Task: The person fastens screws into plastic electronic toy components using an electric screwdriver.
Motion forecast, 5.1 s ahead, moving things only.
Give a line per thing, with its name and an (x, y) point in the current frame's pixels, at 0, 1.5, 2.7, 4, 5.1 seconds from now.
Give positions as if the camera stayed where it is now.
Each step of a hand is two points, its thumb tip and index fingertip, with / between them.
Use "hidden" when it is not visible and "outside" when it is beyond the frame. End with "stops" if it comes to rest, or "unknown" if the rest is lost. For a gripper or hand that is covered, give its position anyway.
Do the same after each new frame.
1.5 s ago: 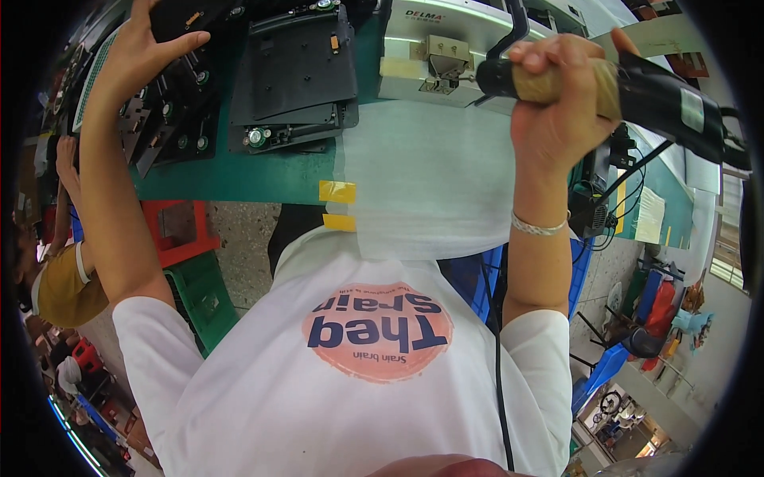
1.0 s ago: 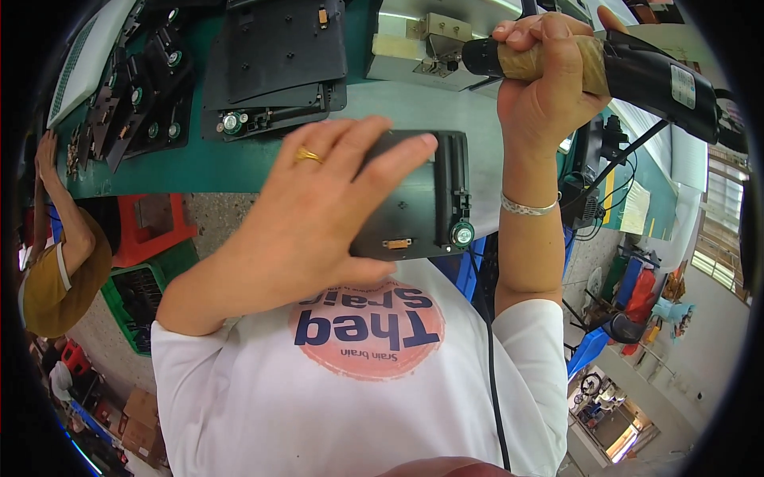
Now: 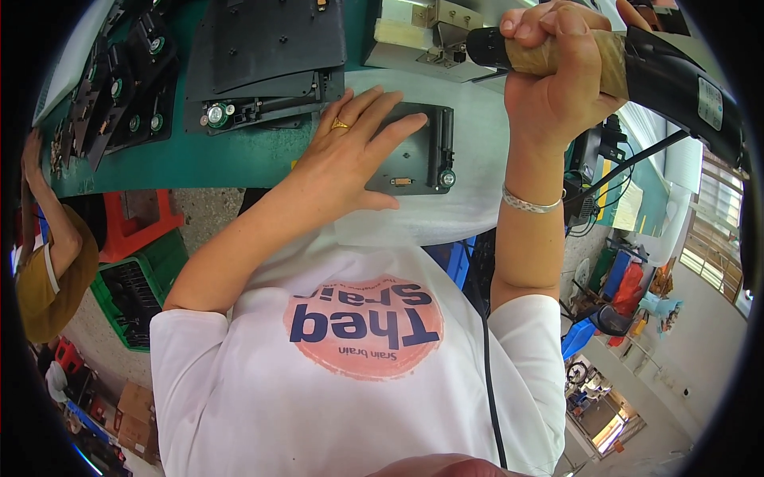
black electric screwdriver with taped grip: (623, 64) (626, 61) (595, 186) (588, 192) (595, 193)
right hand: (571, 4)/outside (574, 2)/outside (558, 164)/(605, 118) (546, 173)/(608, 124) (562, 169)/(614, 134)

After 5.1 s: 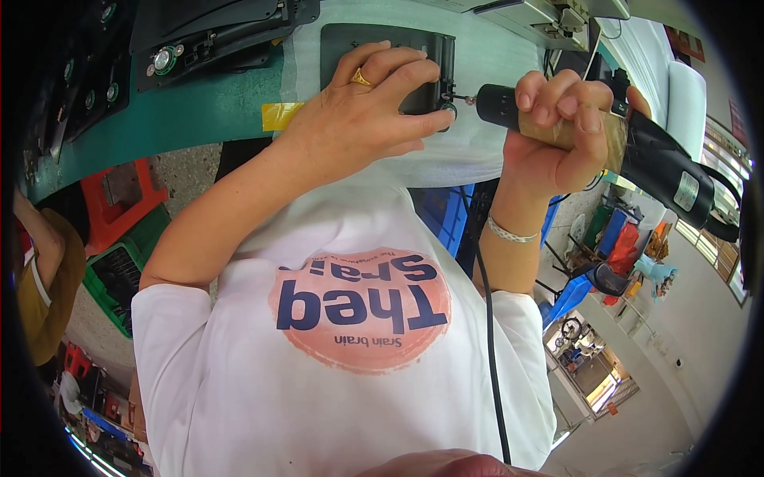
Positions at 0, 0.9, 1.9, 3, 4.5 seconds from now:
black electric screwdriver with taped grip: (623, 143) (635, 177) (636, 187) (627, 151) (602, 137)
left hand: (404, 147)/(442, 123) (434, 117)/(435, 101) (423, 112)/(433, 101) (415, 133)/(441, 125) (417, 131)/(441, 123)
right hand: (589, 111)/(642, 82) (625, 159)/(674, 128) (626, 176)/(681, 142) (590, 111)/(642, 84) (528, 94)/(635, 70)

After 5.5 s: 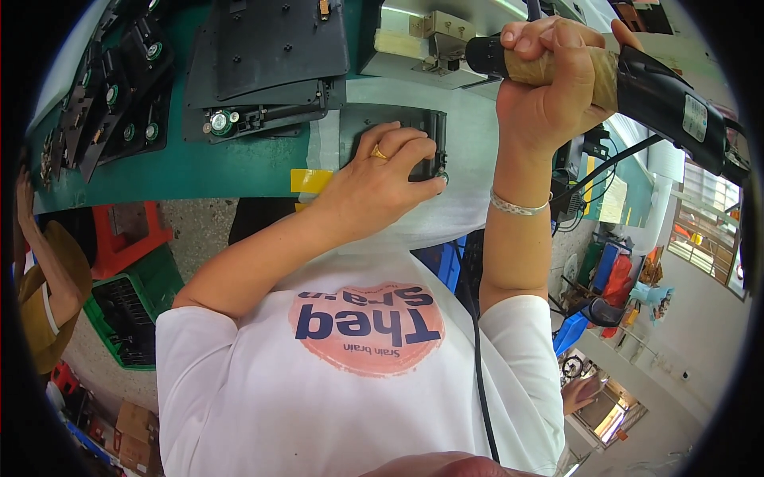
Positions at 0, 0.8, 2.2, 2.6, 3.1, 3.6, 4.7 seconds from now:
black electric screwdriver with taped grip: (616, 80) (600, 61) (550, 225) (566, 212) (653, 179) (645, 143) (642, 99)
left hand: (420, 193)/(433, 188) (415, 187)/(431, 180) (415, 189)/(435, 184) (425, 187)/(440, 180) (412, 194)/(429, 185) (408, 192)/(428, 188) (405, 178)/(425, 165)
right hand: (568, 32)/(620, 23) (541, 5)/outside (491, 185)/(569, 158) (519, 177)/(583, 163) (640, 138)/(665, 137) (619, 104)/(629, 101) (617, 61)/(641, 52)

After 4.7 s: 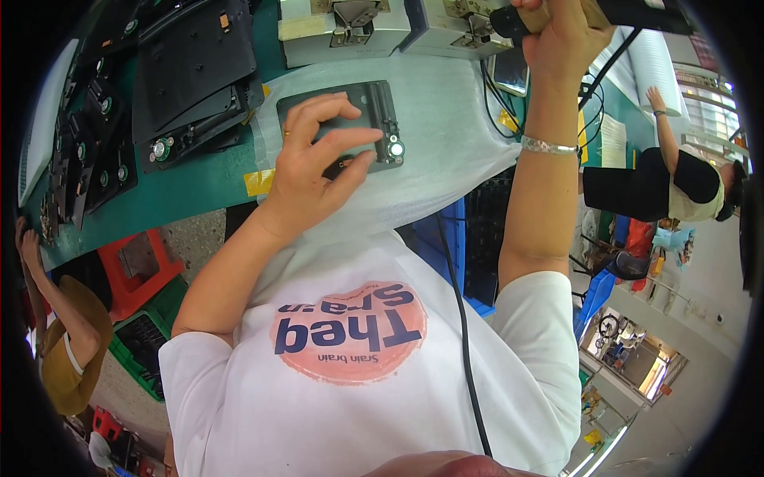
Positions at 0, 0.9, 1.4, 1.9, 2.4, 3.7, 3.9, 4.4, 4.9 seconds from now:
black electric screwdriver with taped grip: (599, 10) (500, 125) (486, 122) (435, 121) (453, 108) (612, 56) (612, 54) (592, 8) (540, 93)
left hand: (362, 159)/(374, 140) (338, 187)/(351, 168) (338, 187)/(353, 169) (338, 186)/(348, 166) (342, 180)/(351, 165) (333, 187)/(337, 162) (331, 187)/(336, 163) (333, 186)/(336, 152) (345, 179)/(342, 123)
right hand: outside (439, 119)/(487, 45) (434, 119)/(467, 46) (368, 130)/(410, 53) (382, 109)/(435, 43) (572, 15)/(613, 15) (571, 12)/(611, 13) outside (473, 73)/(514, 13)

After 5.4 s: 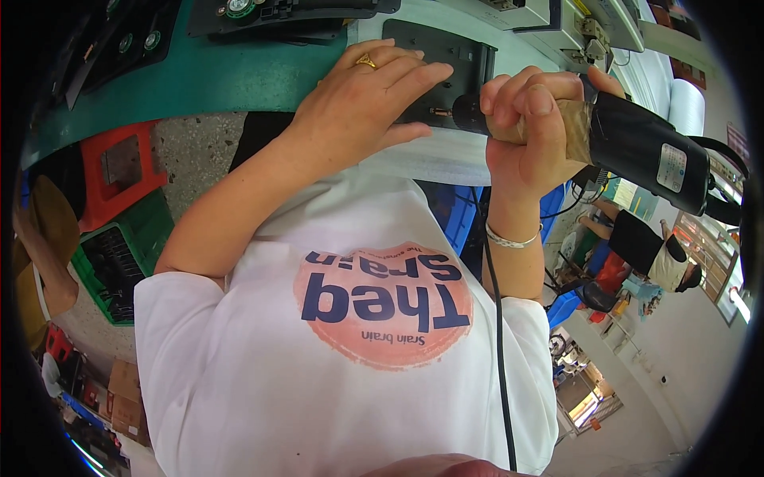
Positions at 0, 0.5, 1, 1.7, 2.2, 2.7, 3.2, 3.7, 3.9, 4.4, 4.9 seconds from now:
black electric screwdriver with taped grip: (591, 129) (574, 134) (582, 148) (589, 117) (589, 136) (627, 169) (606, 155) (608, 139) stops
black plastic toy panel with speaker: (436, 74) (437, 72) (440, 72) (441, 72) (439, 75) (431, 72) (411, 8) hidden hidden outside outside
left hand: (419, 128)/(450, 71) (422, 128)/(453, 70) (427, 121)/(460, 57) (430, 109)/(461, 57) (426, 127)/(460, 68) (408, 115)/(446, 53) (398, 123)/outside unknown
right hand: (536, 89)/(592, 60) (492, 93)/(582, 59) (522, 95)/(593, 92) (522, 65)/(597, 56) (537, 88)/(606, 74) (616, 136)/(640, 134) (593, 122)/(616, 118) (603, 143)/(620, 110) (588, 124)/(616, 109) (586, 108)/(617, 99) (587, 111)/(618, 105)

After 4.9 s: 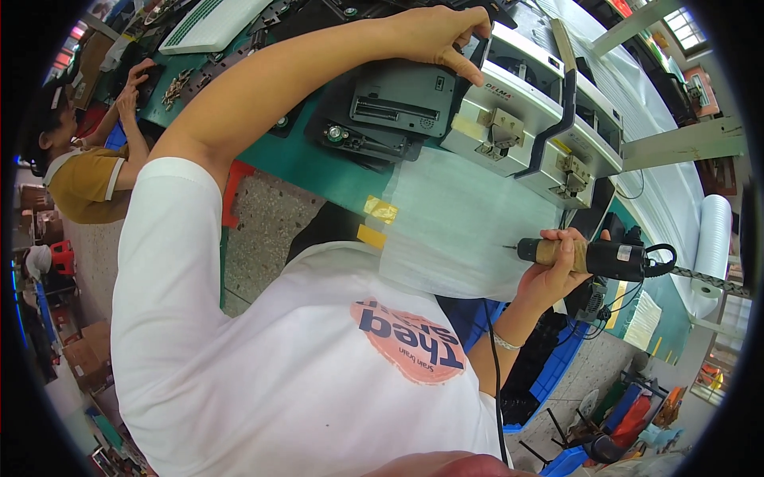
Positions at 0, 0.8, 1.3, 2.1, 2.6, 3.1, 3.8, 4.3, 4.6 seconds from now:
black electric screwdriver with taped grip: (587, 256) (591, 262) (600, 267) (611, 157) (513, 135) (587, 220) (574, 235) (562, 243) (552, 240)
black plastic toy panel with speaker: hidden (329, 18) (325, 27) (434, 213) (430, 208) (434, 206) stops
left hand: (480, 82)/(478, 34) (330, 51)/outside (314, 33)/outside (424, 250)/(472, 195) (413, 249)/(454, 210) (430, 266)/(463, 253) (434, 259)/(462, 252) (440, 258)/(462, 253) (441, 257)/(464, 252)
right hand: (568, 238)/(603, 228) (570, 246)/(605, 234) (587, 245)/(618, 227) (579, 130)/(610, 113) (536, 66)/(563, 47) (564, 209)/(586, 167) (540, 218)/(573, 184) (527, 218)/(580, 190) (515, 217)/(563, 209)

